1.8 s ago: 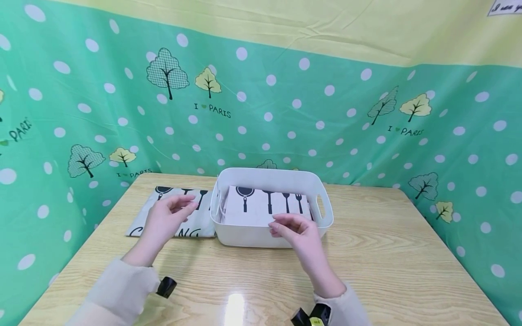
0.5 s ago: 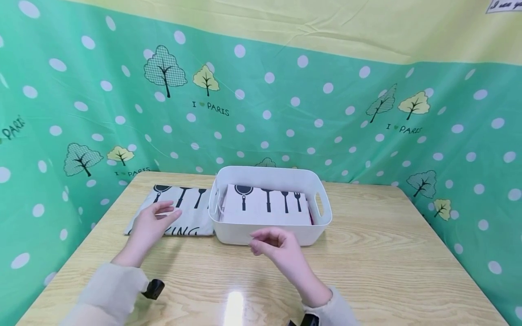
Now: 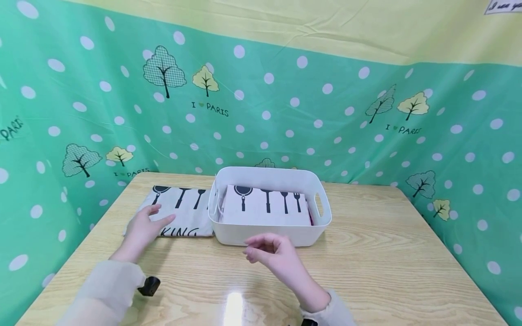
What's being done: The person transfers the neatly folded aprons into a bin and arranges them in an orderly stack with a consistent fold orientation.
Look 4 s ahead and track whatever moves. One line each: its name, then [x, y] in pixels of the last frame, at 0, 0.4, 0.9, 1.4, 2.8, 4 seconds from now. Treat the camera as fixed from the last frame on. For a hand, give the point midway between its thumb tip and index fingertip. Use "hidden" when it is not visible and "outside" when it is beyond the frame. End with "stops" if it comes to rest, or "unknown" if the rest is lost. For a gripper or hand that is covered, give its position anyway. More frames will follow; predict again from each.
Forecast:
folded white apron with black utensil print: [174, 210] [174, 210] [173, 210] [173, 211] [170, 226] [165, 240]
left hand: [160, 210] [151, 214] [146, 222] [143, 225] [135, 239] [124, 253]
right hand: [241, 250] [237, 255] [235, 257] [235, 251] [220, 251] [209, 252]

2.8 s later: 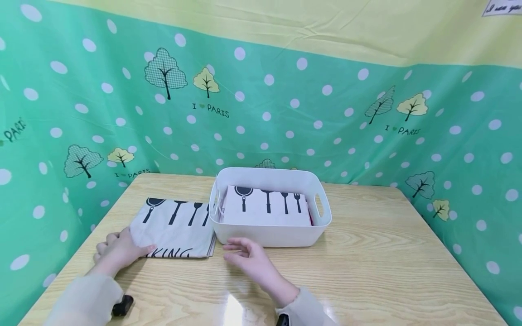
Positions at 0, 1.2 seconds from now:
folded white apron with black utensil print: [171, 226] [167, 240]
left hand: [136, 239] [125, 254]
right hand: [221, 251] [210, 252]

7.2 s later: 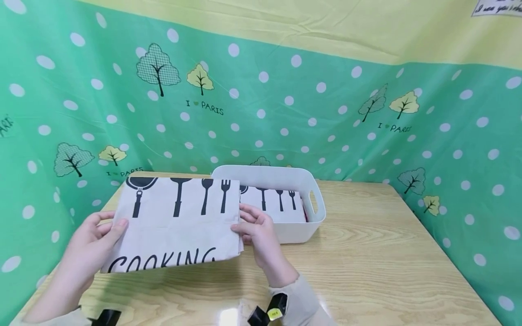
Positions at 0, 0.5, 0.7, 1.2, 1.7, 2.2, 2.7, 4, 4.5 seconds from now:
folded white apron with black utensil print: [175, 222] [188, 217] [193, 215] [203, 212] [216, 206] [227, 201] [238, 196] [258, 184] [263, 185]
left hand: [119, 220] [130, 214] [134, 212] [147, 205] [161, 197] [173, 190] [185, 186] [210, 175] [216, 176]
right hand: [230, 217] [241, 212] [246, 211] [256, 207] [268, 201] [280, 196] [288, 192] [304, 184] [307, 185]

